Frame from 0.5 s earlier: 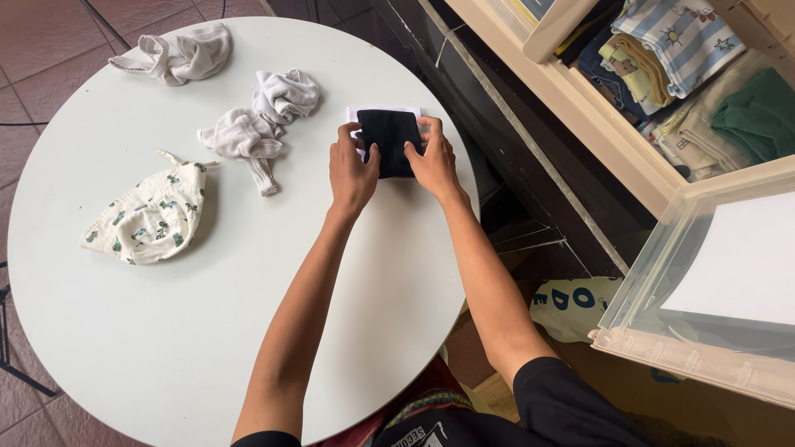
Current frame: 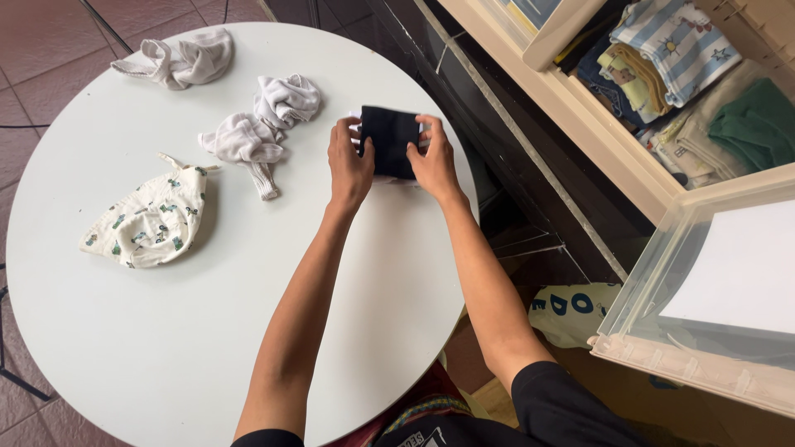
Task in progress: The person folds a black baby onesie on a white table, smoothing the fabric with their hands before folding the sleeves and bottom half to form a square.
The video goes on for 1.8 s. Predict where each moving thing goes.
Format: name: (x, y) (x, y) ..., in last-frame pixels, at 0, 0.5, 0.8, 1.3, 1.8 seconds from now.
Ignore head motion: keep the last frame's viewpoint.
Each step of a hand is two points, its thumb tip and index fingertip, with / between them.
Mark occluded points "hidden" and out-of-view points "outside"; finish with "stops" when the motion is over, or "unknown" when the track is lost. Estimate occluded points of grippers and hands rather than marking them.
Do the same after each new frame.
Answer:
left hand: (368, 137)/(360, 121) (372, 142)/(364, 129) (387, 146)/(379, 117) (377, 148)/(359, 115) (266, 178)/(238, 144)
right hand: (410, 146)/(418, 119) (410, 144)/(409, 120) (396, 144)/(402, 120) (391, 145)/(393, 125) (313, 161)/(310, 133)

